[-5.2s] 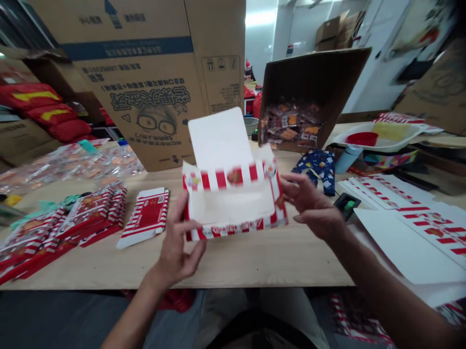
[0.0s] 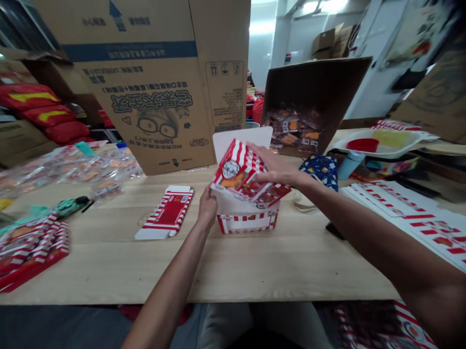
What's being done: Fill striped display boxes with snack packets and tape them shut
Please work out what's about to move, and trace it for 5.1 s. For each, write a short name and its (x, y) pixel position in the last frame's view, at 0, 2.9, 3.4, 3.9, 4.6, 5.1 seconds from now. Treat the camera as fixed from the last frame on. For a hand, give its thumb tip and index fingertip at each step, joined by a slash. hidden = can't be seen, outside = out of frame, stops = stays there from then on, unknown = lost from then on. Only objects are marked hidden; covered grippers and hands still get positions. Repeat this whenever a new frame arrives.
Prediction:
stack of red striped snack packets: (249, 175) (247, 208) stops
stack of red striped snack packets: (31, 251) (96, 289) (230, 146) (239, 177) (244, 189) (244, 189)
right hand: (252, 180)/(246, 143) (105, 314)/(140, 249) (244, 162)/(238, 118) (245, 188)/(234, 162) (279, 172)/(272, 168) (261, 221)/(256, 203)

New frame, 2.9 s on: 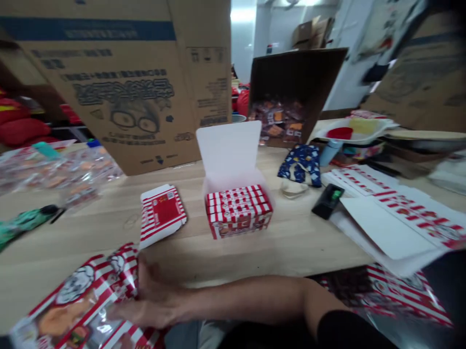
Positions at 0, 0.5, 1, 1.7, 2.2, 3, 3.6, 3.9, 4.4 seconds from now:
striped display box with white lid: (237, 208) (237, 208) (242, 205) (241, 201) (239, 198) (237, 199) (240, 201) stops
stack of red striped snack packets: (84, 302) (223, 136) (233, 170) (237, 182) (237, 182) (237, 182) (237, 182) (237, 182) (245, 182)
right hand: (97, 327)/(131, 253) (238, 152)/(229, 108) (238, 181)/(226, 156) (271, 163)/(263, 159) (256, 212)/(250, 195) (240, 217)/(237, 198) (234, 219)/(233, 202) (234, 215)/(237, 199) (242, 212)/(239, 200)

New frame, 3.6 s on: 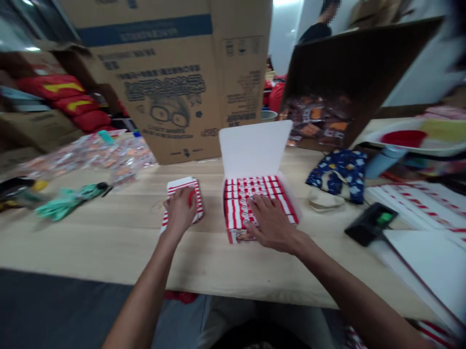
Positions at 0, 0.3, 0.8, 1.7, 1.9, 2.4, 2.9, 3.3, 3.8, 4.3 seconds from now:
striped display box with white lid: (256, 205) (261, 205) (262, 204) (261, 209) (262, 209) (264, 205) (264, 212) stops
stack of red striped snack packets: (253, 186) (253, 186) (264, 185) (264, 189) (264, 189) (258, 190) stops
left hand: (197, 197)/(198, 193) (238, 194)/(242, 198) (244, 195)/(249, 182) (244, 200)/(241, 194) (244, 200)/(241, 195) (231, 184)/(223, 179) (220, 191)/(228, 202) (240, 212)/(239, 202) (231, 210)/(239, 209) (228, 205)/(230, 194)
right hand: (247, 224)/(249, 205) (249, 219)/(254, 203) (257, 218)/(255, 204) (270, 222)/(260, 209) (270, 223)/(260, 210) (271, 223)/(260, 208) (308, 209)/(288, 207) (307, 212)/(285, 210) (308, 214)/(287, 210) (298, 216)/(289, 202)

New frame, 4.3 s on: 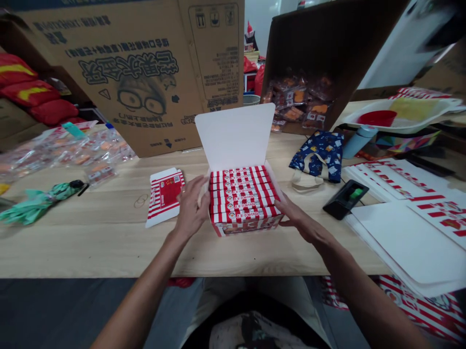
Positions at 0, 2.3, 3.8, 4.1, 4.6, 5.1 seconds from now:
striped display box with white lid: (243, 199) hidden (18, 251) stops
small red striped carton: (165, 194) (228, 208) (248, 211) (243, 238) (246, 262) (257, 272)
left hand: (207, 194)/(210, 183) (210, 204)/(210, 185) (233, 213)/(238, 213) (226, 210)/(222, 194) (232, 220)/(227, 204) (241, 232)/(237, 220)
right hand: (275, 198)/(269, 186) (243, 195)/(240, 187) (266, 183)/(272, 175) (260, 202)/(261, 192) (265, 220)/(263, 201) (267, 232)/(265, 233)

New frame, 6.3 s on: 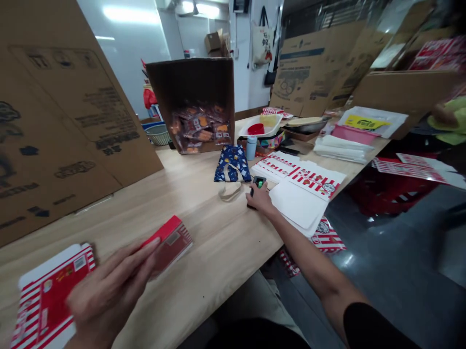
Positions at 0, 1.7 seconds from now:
small red striped carton: (162, 247) (165, 238)
black tape dispenser: (257, 191) (231, 211)
left hand: (150, 261)/(154, 248) (162, 228)/(166, 217)

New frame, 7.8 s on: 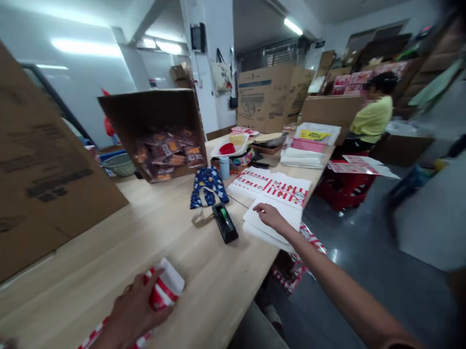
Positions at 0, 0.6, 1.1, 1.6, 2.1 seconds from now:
small red striped carton: (149, 302) (140, 291) (143, 293) (146, 294) outside
clear snack packet: hidden (157, 172) (159, 175) (155, 175) (154, 239)
left hand: (163, 303)/(159, 272) (157, 292)/(153, 269) unknown
right hand: (261, 214)/(252, 211) (172, 195)/(172, 190) (161, 189)/(163, 185) (168, 164)/(161, 162) (177, 213)/(172, 194)

